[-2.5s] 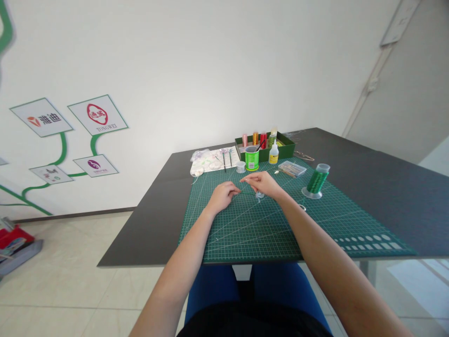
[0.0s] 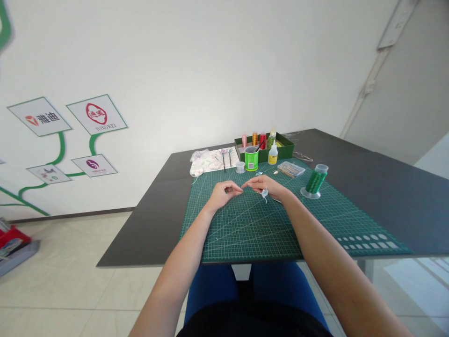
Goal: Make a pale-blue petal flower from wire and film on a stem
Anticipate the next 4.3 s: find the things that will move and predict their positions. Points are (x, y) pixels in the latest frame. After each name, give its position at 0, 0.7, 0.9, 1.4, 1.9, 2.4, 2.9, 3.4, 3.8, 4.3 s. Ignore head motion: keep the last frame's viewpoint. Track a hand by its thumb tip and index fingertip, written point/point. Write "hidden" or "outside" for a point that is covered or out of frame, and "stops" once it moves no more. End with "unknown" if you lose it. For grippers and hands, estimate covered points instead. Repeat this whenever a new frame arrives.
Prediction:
pale-blue flower on a green wire stem: (263, 193) (260, 188) (259, 186) (258, 185) (255, 180) (251, 176) (249, 173) (244, 171) stops
left hand: (243, 193)/(242, 192) (241, 190)/(243, 187) (241, 189)/(243, 187) (240, 189)/(243, 188) (238, 187)/(240, 186) (236, 186)/(237, 183) (235, 184)/(235, 182) stops
right hand: (247, 186)/(242, 189) (244, 190)/(241, 191) (245, 191)/(241, 192) (244, 191)/(241, 192) (245, 186)/(244, 187) (243, 189)/(238, 180) (238, 194)/(232, 191) (239, 189)/(233, 189) stops

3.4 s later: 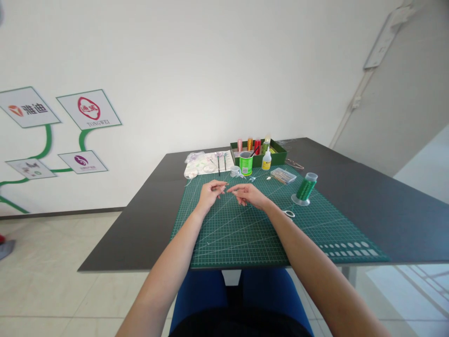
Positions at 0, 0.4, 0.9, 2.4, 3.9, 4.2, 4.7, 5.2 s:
pale-blue flower on a green wire stem: (238, 176) (237, 176) (237, 175) (234, 175) (247, 198) (249, 201) (255, 204) (254, 202)
left hand: (227, 188)/(227, 185) (227, 188)/(227, 184) (227, 188)/(227, 185) (222, 186)/(224, 183) (226, 194)/(232, 196) (229, 196)/(234, 198) (234, 200)/(236, 201) (235, 200)/(233, 199)
right hand: (232, 193)/(227, 193) (232, 193)/(227, 193) (232, 194)/(227, 194) (231, 196)/(225, 196) (236, 186)/(232, 188) (238, 187)/(234, 189) (242, 190)/(236, 191) (241, 193)/(235, 194)

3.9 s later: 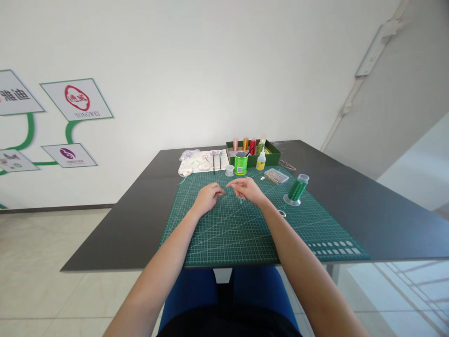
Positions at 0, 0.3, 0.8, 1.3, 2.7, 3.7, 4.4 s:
pale-blue flower on a green wire stem: (241, 198) (243, 200) (248, 203) (247, 201) (246, 197) (242, 189) (239, 182)
left hand: (220, 193)/(226, 195) (222, 195)/(227, 198) (228, 199)/(229, 200) (228, 199)/(227, 198) (228, 195)/(230, 195) (225, 192)/(226, 191) (223, 190)/(223, 189)
right hand: (230, 186)/(226, 187) (232, 186)/(228, 188) (236, 189)/(229, 191) (235, 192)/(229, 194) (234, 194)/(228, 195) (234, 198)/(227, 199) (234, 199)/(226, 200)

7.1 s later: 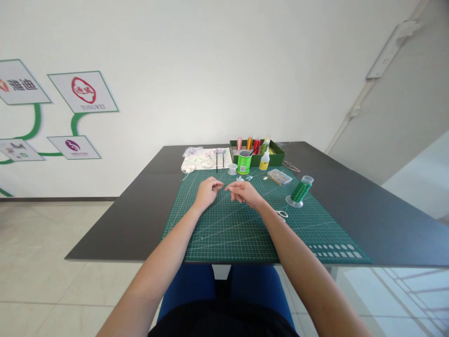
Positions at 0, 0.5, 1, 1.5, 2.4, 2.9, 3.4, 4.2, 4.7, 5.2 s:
pale-blue flower on a green wire stem: (239, 180) (241, 186) (243, 192) (246, 199) (247, 183) (239, 173) (239, 178) (244, 200) (248, 205) (251, 199)
left hand: (219, 187)/(225, 186) (219, 187)/(226, 188) (221, 188)/(227, 190) (225, 194)/(230, 196) (229, 190)/(230, 187) (223, 186)/(225, 182) (222, 188)/(225, 186) (225, 193)/(229, 195) (230, 197)/(233, 198) (232, 195)/(233, 195)
right hand: (228, 189)/(225, 191) (231, 185)/(229, 187) (234, 183)/(231, 184) (237, 185)/(234, 187) (233, 193)/(233, 195) (231, 193)/(229, 196) (231, 192)/(228, 194) (234, 189)/(233, 193) (237, 189)/(236, 193) (236, 193)/(236, 195)

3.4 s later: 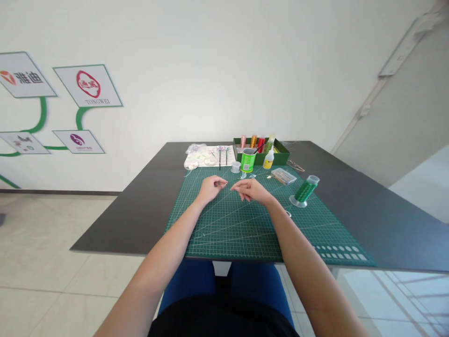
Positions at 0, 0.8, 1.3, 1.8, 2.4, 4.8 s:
pale-blue flower on a green wire stem: (242, 176) (247, 197) (251, 203) (254, 197) (252, 190) outside
left hand: (224, 185)/(228, 183) (227, 191)/(232, 192) (233, 194)/(236, 196) (235, 193)/(235, 193) (233, 188)/(236, 189) outside

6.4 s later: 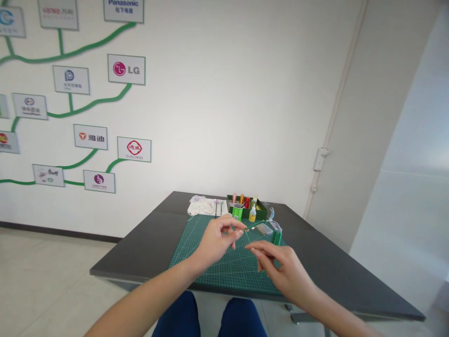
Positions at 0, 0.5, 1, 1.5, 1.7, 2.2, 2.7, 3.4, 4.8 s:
pale-blue flower on a green wire stem: (268, 222) (275, 227) (276, 215) (270, 220) (267, 225) (258, 236) (266, 246) (249, 236) (246, 250)
left hand: (246, 232)/(247, 232) (251, 240)/(252, 240) (256, 231)/(257, 229) (245, 230)/(251, 231) (243, 232)/(250, 233) (239, 237)/(246, 239) (238, 241)/(244, 244) (231, 249)/(234, 247) (223, 258)/(229, 256)

